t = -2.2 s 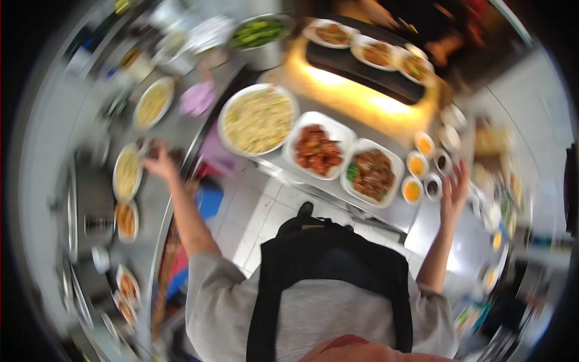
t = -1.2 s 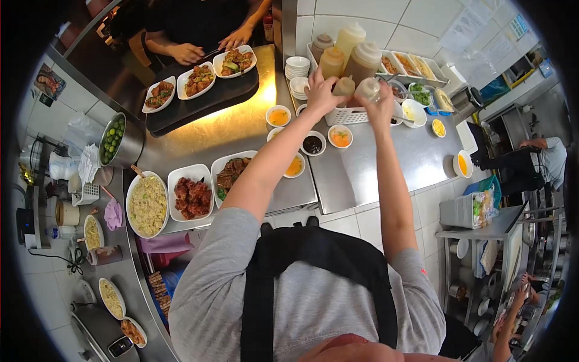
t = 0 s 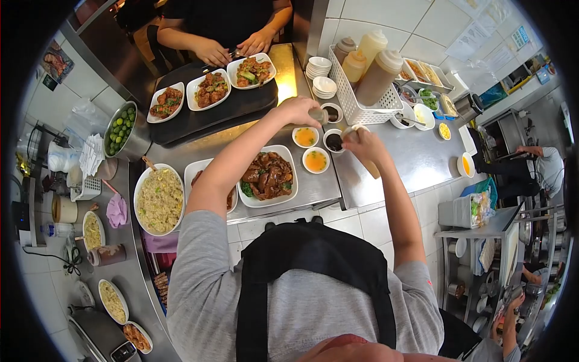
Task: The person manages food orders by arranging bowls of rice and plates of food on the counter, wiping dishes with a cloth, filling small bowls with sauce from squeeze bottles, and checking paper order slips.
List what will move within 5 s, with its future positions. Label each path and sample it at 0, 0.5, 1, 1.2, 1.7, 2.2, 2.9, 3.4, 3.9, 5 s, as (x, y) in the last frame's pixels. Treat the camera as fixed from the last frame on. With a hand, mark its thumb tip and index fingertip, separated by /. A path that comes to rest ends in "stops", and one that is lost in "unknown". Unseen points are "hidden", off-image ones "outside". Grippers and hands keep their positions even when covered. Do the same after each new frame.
small squeeze bottle of tan sauce: (316, 115) (321, 128) (370, 70) (362, 89) hidden hidden hidden (370, 99) stops
small squeeze bottle with cream top: (364, 154) (374, 168) (395, 89) (383, 97) hidden hidden hidden (387, 99) stops
squeeze bottle of dark sauce: (109, 254) (109, 254) (109, 254) (109, 254) (109, 254) (109, 254) (111, 265) (171, 189) (364, 76) (362, 81)
large squeeze bottle of orange sauce: (372, 46) (372, 46) (372, 46) (372, 46) (372, 46) (372, 46) (372, 46) (372, 46) (372, 46) (400, 39)
left hand: (317, 128)/(317, 111) (326, 141)/(324, 122) (382, 86)/(371, 67) (372, 98)/(362, 82) (379, 129)/(367, 96) (170, 290)/(154, 295) (157, 305)/(145, 306) (157, 278)/(116, 251) (333, 140)/(330, 128) (361, 194)/(358, 191)
right hand: (345, 147)/(359, 139) (359, 158)/(362, 149) (387, 92)/(399, 80) (377, 102)/(390, 87) (404, 104)/(414, 84) (199, 260)/(176, 225) (104, 277)/(90, 261) (160, 231)/(138, 170) (362, 76)/(373, 60) (422, 33)/(438, 35)

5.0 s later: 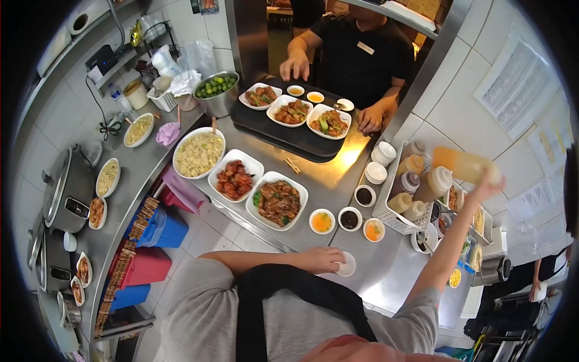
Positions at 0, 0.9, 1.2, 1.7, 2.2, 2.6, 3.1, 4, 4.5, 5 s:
large squeeze bottle of orange sauce: (465, 167) (404, 272) (405, 293) (418, 286) (410, 291) (443, 263) (455, 153) (434, 163) hidden hidden
small white sauce bowl: (345, 263) (350, 262) (356, 264) (363, 268) (365, 266) (346, 252) (330, 243) stops
left hand: (333, 272)/(333, 268) (345, 277)/(358, 246) (351, 280)/(365, 247) (361, 283)/(371, 253) (363, 281)/(369, 251) (349, 268)/(347, 239) (335, 257)/(330, 227) (291, 273)/(277, 246) (199, 297)/(180, 277) (139, 280)/(129, 266)
right hand: (486, 169)/(501, 178) (395, 279)/(429, 273) (400, 293)/(397, 269) (409, 286)/(395, 267) (405, 293)/(403, 269) (442, 267)/(460, 242) (454, 149)/(472, 145) (458, 183)/(458, 179) (330, 233)/(333, 232) (149, 269)/(149, 267)

